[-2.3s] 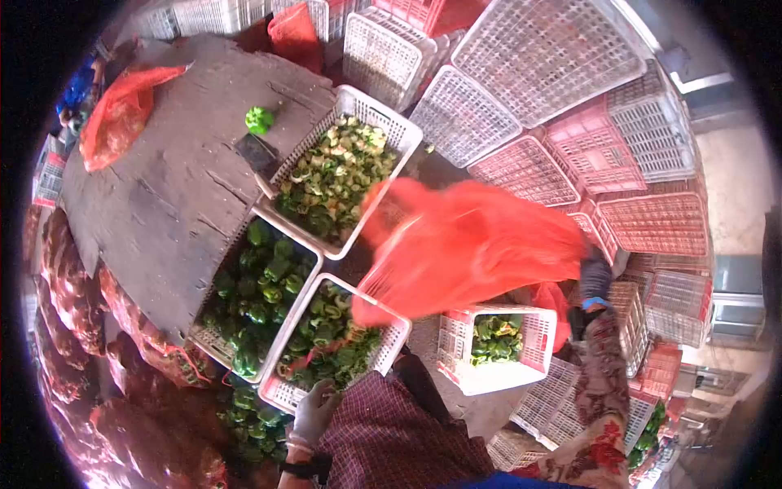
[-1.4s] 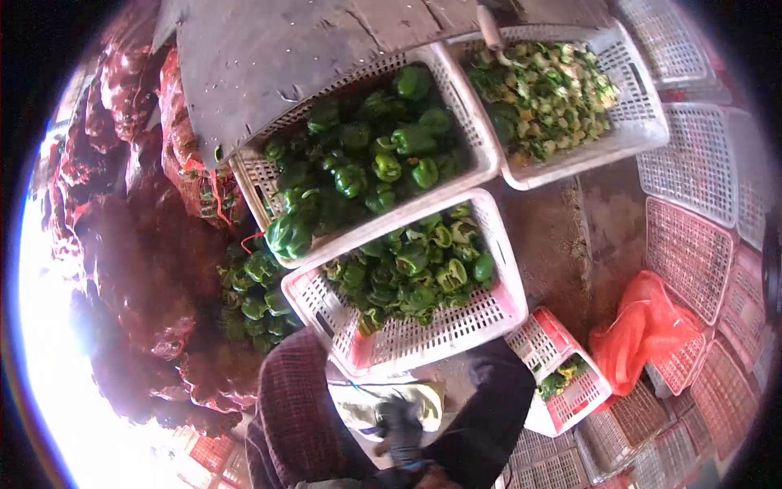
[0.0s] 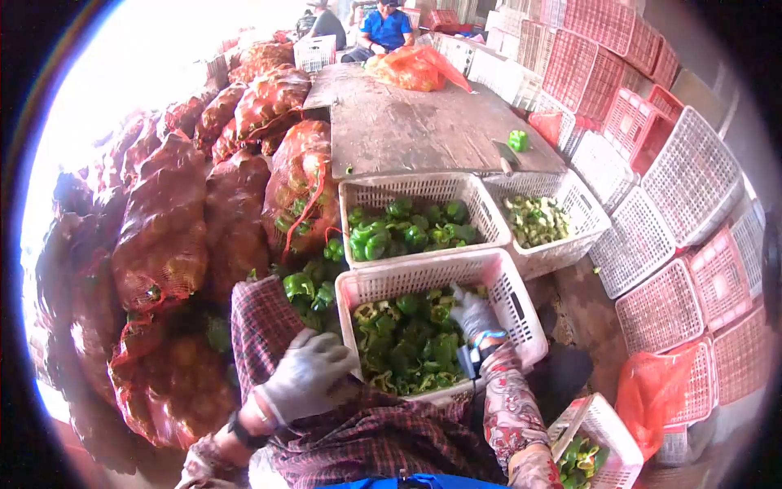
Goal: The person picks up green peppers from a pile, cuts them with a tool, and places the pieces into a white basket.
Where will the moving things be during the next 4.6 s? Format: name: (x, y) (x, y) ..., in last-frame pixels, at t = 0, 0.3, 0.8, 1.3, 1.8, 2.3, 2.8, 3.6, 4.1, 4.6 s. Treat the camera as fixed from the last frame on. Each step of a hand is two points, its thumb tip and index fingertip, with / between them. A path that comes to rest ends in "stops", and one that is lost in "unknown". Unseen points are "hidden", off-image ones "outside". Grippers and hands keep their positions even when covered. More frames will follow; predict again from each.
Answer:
small curved knife: hidden (442, 310) (450, 298) (408, 300) (392, 315) (411, 308) (410, 335) (424, 332) (427, 342) (546, 255)
green bell pepper: hidden hidden (427, 300) (369, 299) (374, 295) (381, 304) (390, 341) (404, 330) (403, 337) hidden
left hand: (354, 393)/(358, 370) (320, 438)/(319, 435) (359, 295)/(353, 271) (368, 309)/(366, 285) (379, 309)/(364, 283) (371, 304)/(369, 282) (383, 344)/(392, 333) (399, 343)/(397, 303) (409, 335)/(395, 308) (385, 301)/(382, 288)
right hand: (452, 311)/(454, 291) (447, 325)/(441, 301) (435, 305)/(440, 282) (396, 309)/(404, 305) (382, 320)/(386, 330) (384, 327)/(404, 298) (394, 358)/(397, 333) (398, 337)/(410, 327) (410, 345)/(422, 334) (534, 238)/(529, 246)

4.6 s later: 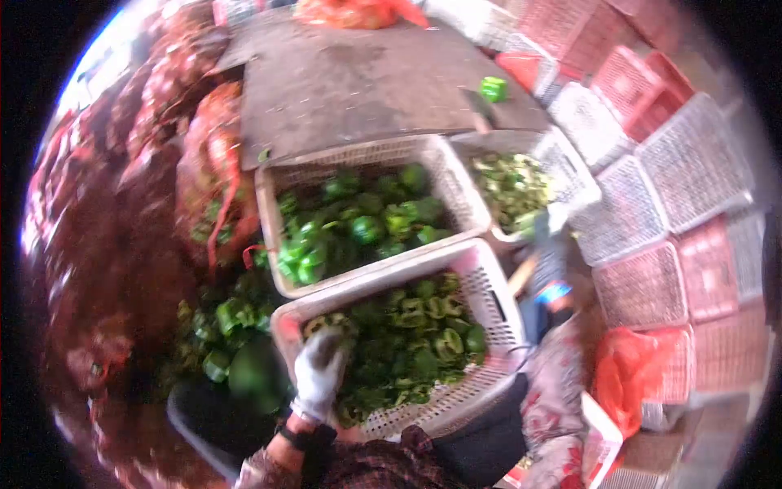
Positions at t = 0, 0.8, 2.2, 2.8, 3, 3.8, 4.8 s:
small curved knife: (538, 251) (467, 349) (400, 410) (422, 405) (443, 386) (446, 341) (339, 357)
green bell pepper: (302, 257) (304, 265) (365, 418) (388, 423) (387, 397) (344, 368) hidden
green bell pepper: hidden hidden (315, 238) (315, 238) (315, 238) (315, 238) (325, 340)
left hand: (341, 353)/(333, 335) (299, 262)/(288, 241) (378, 458)/(332, 382) (366, 437)/(375, 401) (327, 390)/(362, 375) (366, 385)/(339, 348) (299, 334)/(313, 320)
right hand: (524, 229)/(516, 236) (453, 362)/(453, 345) (363, 451)/(394, 374) (405, 437)/(404, 399) (420, 415)/(416, 386) (459, 324)/(436, 329) (347, 371)/(351, 371)

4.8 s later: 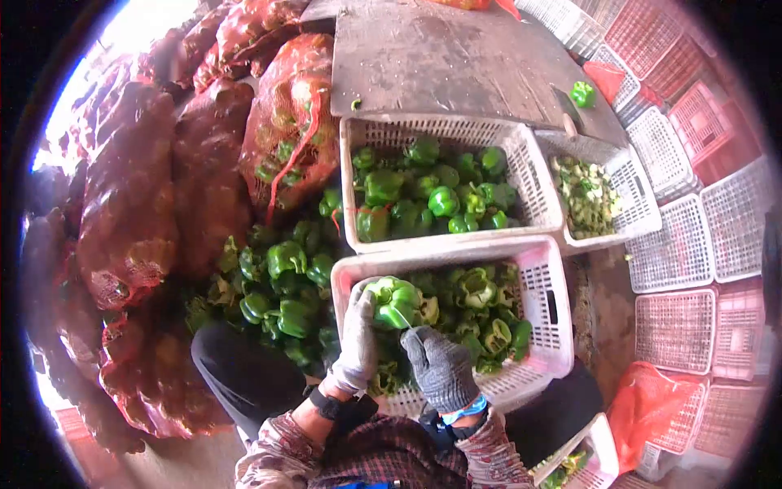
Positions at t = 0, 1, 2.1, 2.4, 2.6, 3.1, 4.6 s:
small curved knife: (406, 323) (434, 365) (444, 367) (457, 375) (450, 367) (472, 364) (521, 341)
green bell pepper: (396, 302) (404, 369) (431, 355) (444, 368) (442, 360) (465, 351) hidden
left hand: (370, 291)/(386, 279) (392, 364)/(397, 342) (436, 366)/(428, 360) (437, 387)/(434, 366) (433, 377)/(426, 361) (374, 291)/(384, 273) (431, 190)/(435, 172)
right hand: (411, 339)/(413, 339) (398, 384)/(428, 339) (432, 378)/(453, 346) (446, 377)/(451, 345) (434, 368)/(454, 342) (476, 364)/(497, 333) (525, 359)/(531, 349)

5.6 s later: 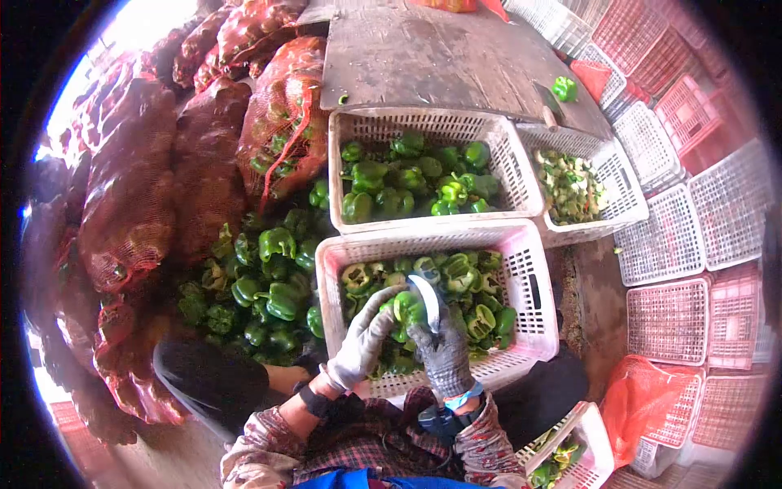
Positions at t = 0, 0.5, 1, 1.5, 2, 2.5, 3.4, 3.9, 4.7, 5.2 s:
small curved knife: (429, 303) (391, 346) (408, 323) (414, 342) (418, 326) (410, 333) (609, 193) (525, 258) (390, 345) (406, 346)
green bell pepper: (408, 312) (390, 319) (395, 333) (399, 350) (385, 330) (404, 345) (601, 183) hidden hidden hidden
light green bell pepper: (453, 192) (453, 192) (453, 192) (453, 192) (453, 192) (453, 192) (453, 192) (458, 173) (370, 319) (386, 348)
left hand: (390, 308)/(400, 288) (355, 310)/(380, 313) (364, 321)/(371, 306) (376, 324)/(388, 334) (360, 310)/(380, 300) (395, 330)/(403, 327) (443, 197)/(440, 189) (469, 175)/(459, 166) (343, 289)/(375, 297) (379, 335)/(392, 321)
right hand: (413, 324)/(425, 295) (403, 359)/(405, 350) (379, 350)/(402, 314) (378, 359)/(395, 330) (392, 345)/(415, 314) (391, 352)/(398, 354) (590, 192)/(594, 198) (517, 269)/(517, 265) (390, 358)/(400, 358) (379, 364)/(402, 319)

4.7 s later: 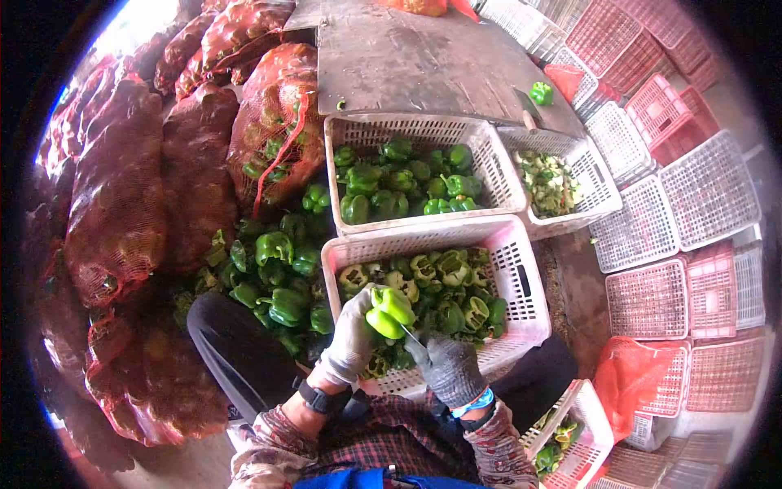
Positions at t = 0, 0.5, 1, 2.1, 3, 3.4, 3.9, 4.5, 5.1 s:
small curved knife: (409, 335) (429, 332) (458, 329) (452, 340) (542, 288) (511, 323) (498, 312) (481, 297) (414, 298)
light green bell pepper: (390, 312) (409, 337) (427, 352) (441, 346) (530, 293) hidden hidden hidden hidden
green bell pepper: hidden hidden hidden hidden hidden hidden hidden (409, 177) (386, 295)
left hand: (364, 285)/(394, 291) (405, 324)/(410, 313) (417, 344)/(429, 320) (436, 373)/(446, 330) (544, 296)/(543, 287) (574, 304)/(575, 285) (380, 193)/(383, 187) (414, 188)/(414, 163) (384, 300)/(380, 263)
right hand: (411, 347)/(419, 347) (405, 352)/(423, 308) (437, 356)/(435, 341) (430, 354)/(434, 360) (530, 295)/(539, 285) (498, 335)/(501, 326) (494, 339)/(496, 342) (484, 312)/(488, 305) (422, 322)/(421, 319)

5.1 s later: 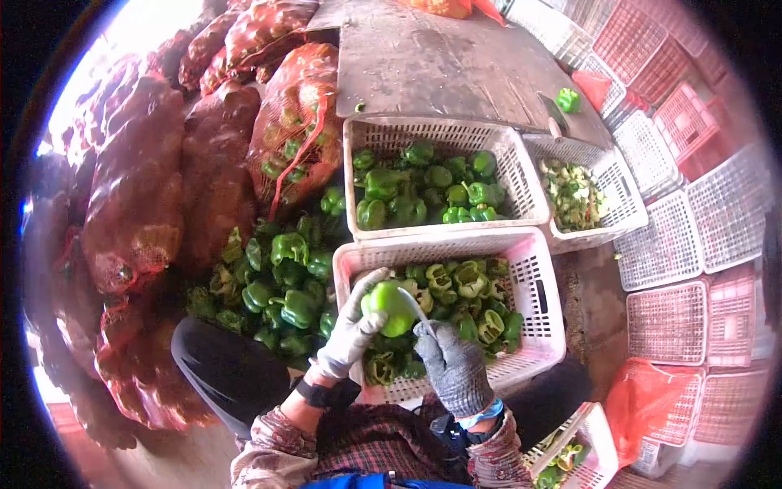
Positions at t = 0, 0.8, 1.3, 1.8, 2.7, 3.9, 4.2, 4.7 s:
small curved knife: (418, 312) (488, 371) (441, 340) (466, 338) (432, 357) (494, 297) (496, 293) (452, 307)
green bell pepper: (389, 307) (375, 313) (414, 353) (407, 349) (416, 365) hidden hidden hidden
green bell pepper: (381, 183) (381, 183) (381, 183) (381, 183) (381, 183) (388, 184) (403, 179) (419, 313)
left hand: (384, 313)/(386, 273) (362, 316)/(381, 282) (429, 370)/(410, 330) (385, 322)/(415, 330) (418, 345)/(428, 344) (392, 192)/(402, 165) (401, 188)/(403, 160) (406, 306)/(409, 287)
right hand: (424, 338)/(424, 334) (452, 384)/(458, 367) (401, 373)/(425, 342) (447, 369)/(445, 355) (412, 369)/(412, 368) (491, 312)/(495, 304) (484, 304)/(483, 298) (422, 338)/(443, 291)

